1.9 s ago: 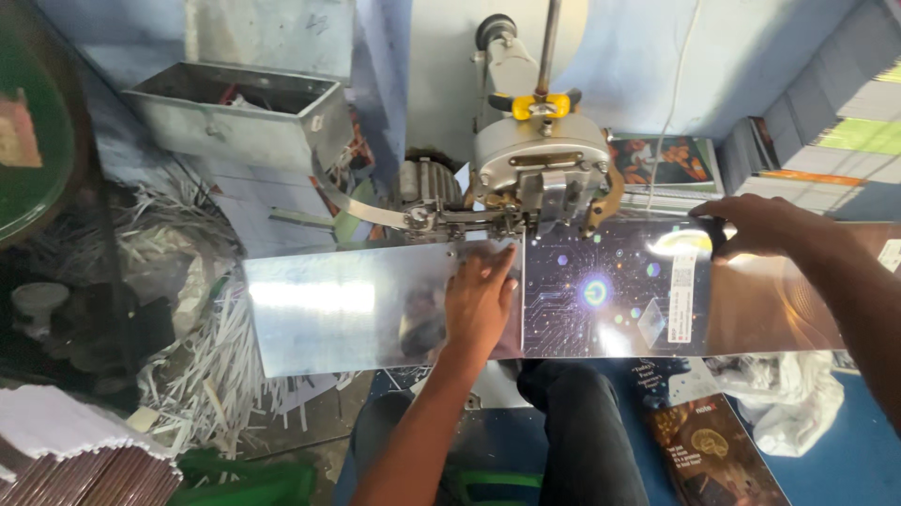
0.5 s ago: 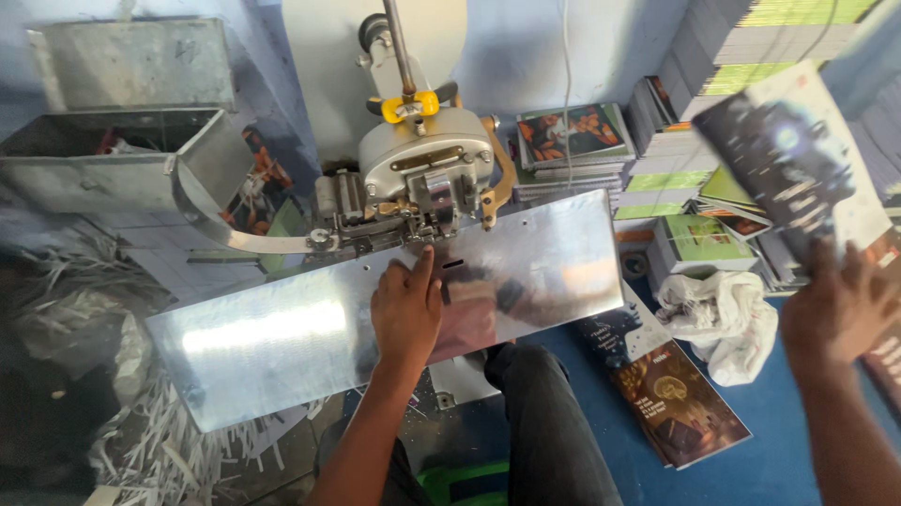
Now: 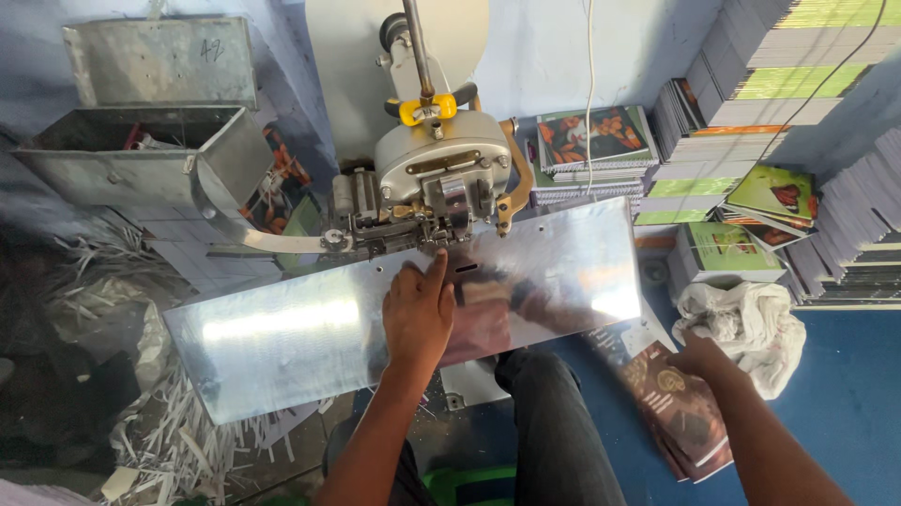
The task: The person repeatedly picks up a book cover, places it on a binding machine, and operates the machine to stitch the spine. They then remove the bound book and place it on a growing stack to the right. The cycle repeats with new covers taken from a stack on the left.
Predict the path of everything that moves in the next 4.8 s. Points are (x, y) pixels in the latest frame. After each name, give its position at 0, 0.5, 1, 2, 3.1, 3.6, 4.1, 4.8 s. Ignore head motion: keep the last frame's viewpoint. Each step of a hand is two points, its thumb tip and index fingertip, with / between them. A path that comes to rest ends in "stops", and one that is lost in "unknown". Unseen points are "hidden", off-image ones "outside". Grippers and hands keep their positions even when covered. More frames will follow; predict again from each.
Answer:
left hand: (450, 289)/(444, 255) (451, 289)/(445, 255) (452, 291)/(445, 254) (454, 287)/(445, 249) (454, 286)/(448, 249) (452, 287)/(446, 250) (427, 298)/(421, 292) (220, 330)/(204, 310)
right hand: (659, 361)/(678, 322) (676, 287)/(701, 260) (572, 237)/(595, 192) (557, 239)/(594, 187) (557, 240)/(594, 188) (557, 237)/(592, 187) (489, 297)/(485, 283) (288, 306)/(276, 262)

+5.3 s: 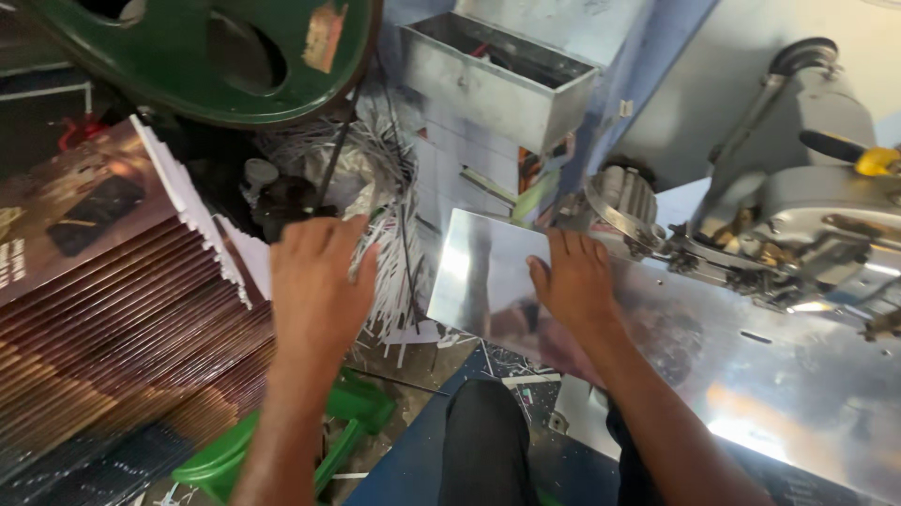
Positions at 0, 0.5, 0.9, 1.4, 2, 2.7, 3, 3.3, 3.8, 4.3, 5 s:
long blue and brown booklet: (49, 225) (49, 225) outside (9, 283) (72, 260) (159, 240) (159, 233) (159, 238) (209, 212) (273, 200) (286, 206)
left hand: (377, 252)/(363, 215) (154, 244)/(91, 212) (150, 245)/(127, 226) (270, 250)/(259, 220) (311, 226)/(294, 222) (269, 158)/(244, 146) (261, 144)/(242, 145) (275, 147)/(251, 140) (236, 140)/(191, 147) (203, 144)/(146, 115) (129, 141)/(68, 102)
right hand: (530, 261)/(548, 231) (523, 262)/(541, 231) (529, 262)/(547, 232) (396, 215)/(385, 221) (361, 205)/(354, 193) (372, 197)/(365, 183) (372, 212)/(361, 199) (376, 227)/(367, 230) (479, 228)/(471, 230) (524, 230)/(511, 233) (538, 235)/(523, 241)

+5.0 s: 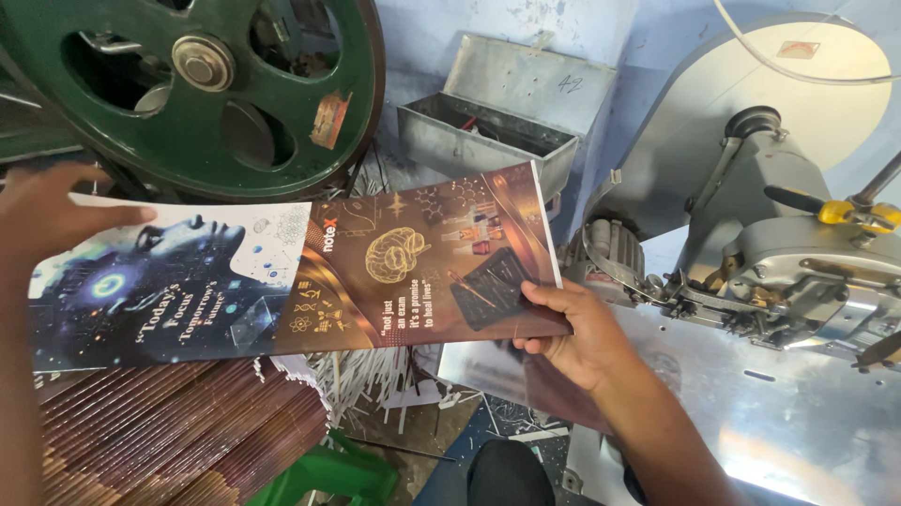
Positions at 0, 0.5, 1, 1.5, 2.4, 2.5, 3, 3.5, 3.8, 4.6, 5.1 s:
long blue and brown booklet: (298, 274) (314, 273) (369, 231) (370, 243) (356, 244) (361, 257) (421, 282) (453, 324) (485, 341) (542, 353) (557, 355)
left hand: (146, 221)/(91, 190) (108, 255)/(112, 262) (79, 197)/(101, 176) (101, 176)/(102, 155) (121, 150)/(119, 131) (154, 155)/(156, 140) (270, 172)/(274, 162) (329, 231)/(329, 222) (360, 252)/(360, 243) (406, 265)/(406, 256) (421, 266)/(421, 256)
right hand: (533, 284)/(520, 290) (541, 280)/(533, 287) (593, 272)/(583, 281) (614, 252)/(566, 256) (571, 336)/(567, 350) (585, 332)/(572, 336) (618, 324)/(596, 316) (639, 332)/(646, 358) (677, 339)/(691, 366) (748, 353)/(770, 371) (766, 359)/(773, 331)

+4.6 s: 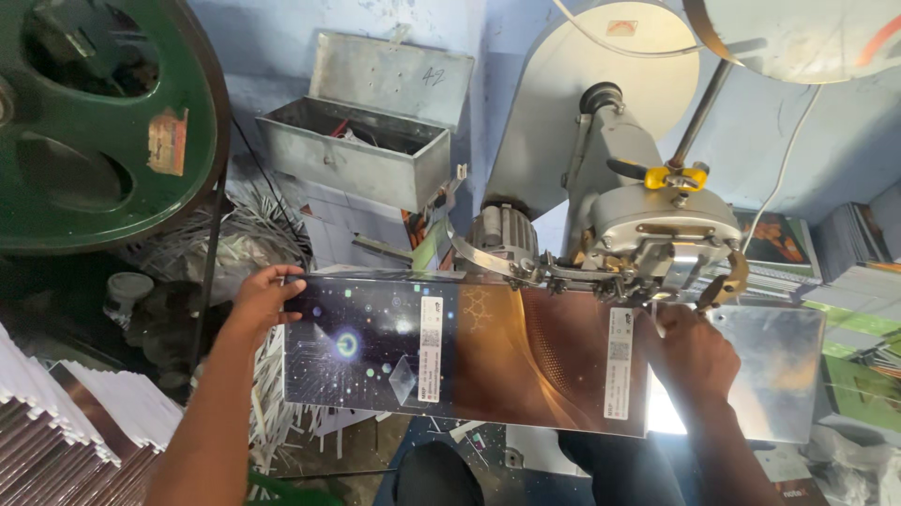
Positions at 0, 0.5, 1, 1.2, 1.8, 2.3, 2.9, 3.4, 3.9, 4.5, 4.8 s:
long blue and brown booklet: (458, 351) (472, 351) (470, 349) (478, 353) (508, 354) (535, 357) (548, 359) (584, 360) (592, 361) (642, 372) (659, 373)
left hand: (302, 284)/(301, 274) (318, 282)/(318, 271) (315, 282)/(316, 271) (323, 282)/(323, 271) (354, 284)/(348, 267) (376, 288)/(371, 270) (388, 288)/(382, 272) (421, 292)/(415, 275) (429, 294)/(424, 275) (467, 310)/(457, 298) (486, 329)/(482, 306)
right hand: (641, 315)/(663, 326) (657, 318)/(659, 290) (658, 320)/(657, 290) (666, 322)/(662, 290) (700, 323)/(702, 299) (729, 327)/(726, 298) (743, 328)/(736, 299) (782, 327)/(780, 301) (796, 326)/(787, 303) (677, 323)/(686, 302) (688, 327)/(697, 311)

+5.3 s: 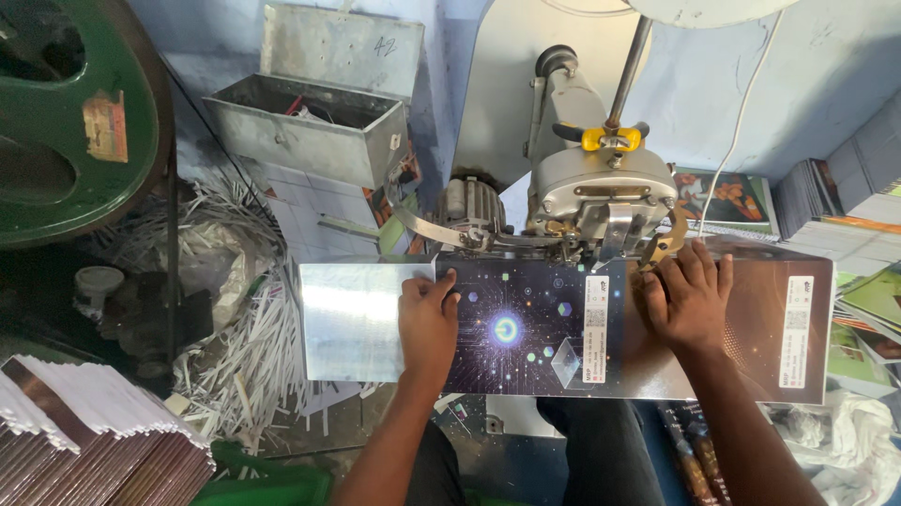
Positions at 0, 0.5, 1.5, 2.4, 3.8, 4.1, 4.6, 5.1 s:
long blue and brown booklet: (624, 326) (648, 326) (688, 324) (739, 324) (805, 347) outside outside outside
left hand: (455, 299)/(452, 272) (477, 303)/(479, 275) (510, 307)/(518, 273) (562, 307)/(569, 272) (575, 316)/(558, 278) (572, 321)/(552, 281) stops
right hand: (650, 281)/(660, 262) (603, 287)/(614, 257) (636, 286)/(651, 255) (641, 293)/(643, 263) (784, 322)/(775, 278) (893, 385)/outside outside outside

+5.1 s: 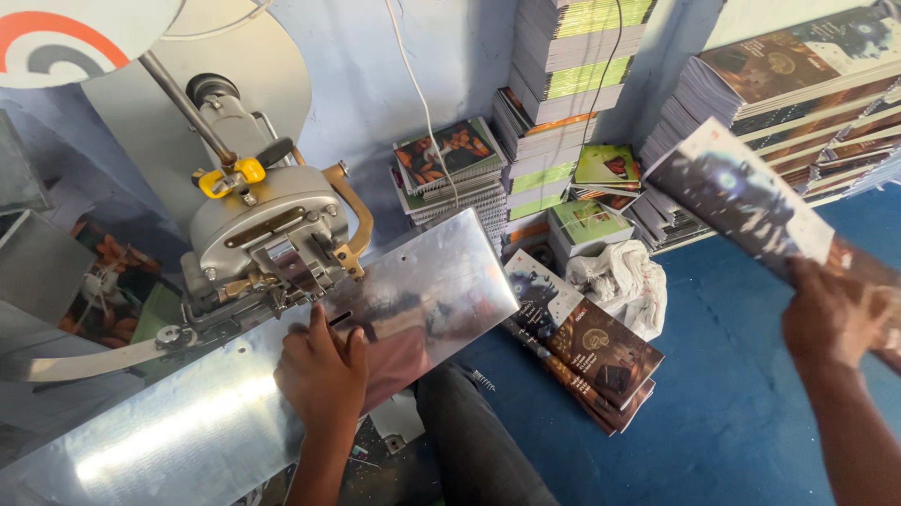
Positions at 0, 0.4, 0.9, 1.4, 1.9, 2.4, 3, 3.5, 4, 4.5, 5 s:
long blue and brown booklet: (816, 253) (610, 385) (610, 385) (610, 385) (610, 385) (610, 385) (610, 385) hidden hidden hidden hidden
left hand: (359, 332)/(316, 305) (361, 333)/(317, 306) (361, 334)/(318, 306) (362, 336)/(318, 306) (352, 351)/(317, 310) (303, 380)/(268, 346) (228, 435)/(175, 404) outside/(67, 489) outside outside outside
right hand: (810, 291)/(798, 272) (687, 327)/(682, 294) (669, 284)/(678, 249) (578, 235)/(586, 194) (459, 255)/(447, 215) (374, 308)/(354, 283) (258, 380)/(214, 368) (176, 400)/(136, 357) (186, 403)/(155, 361) stops

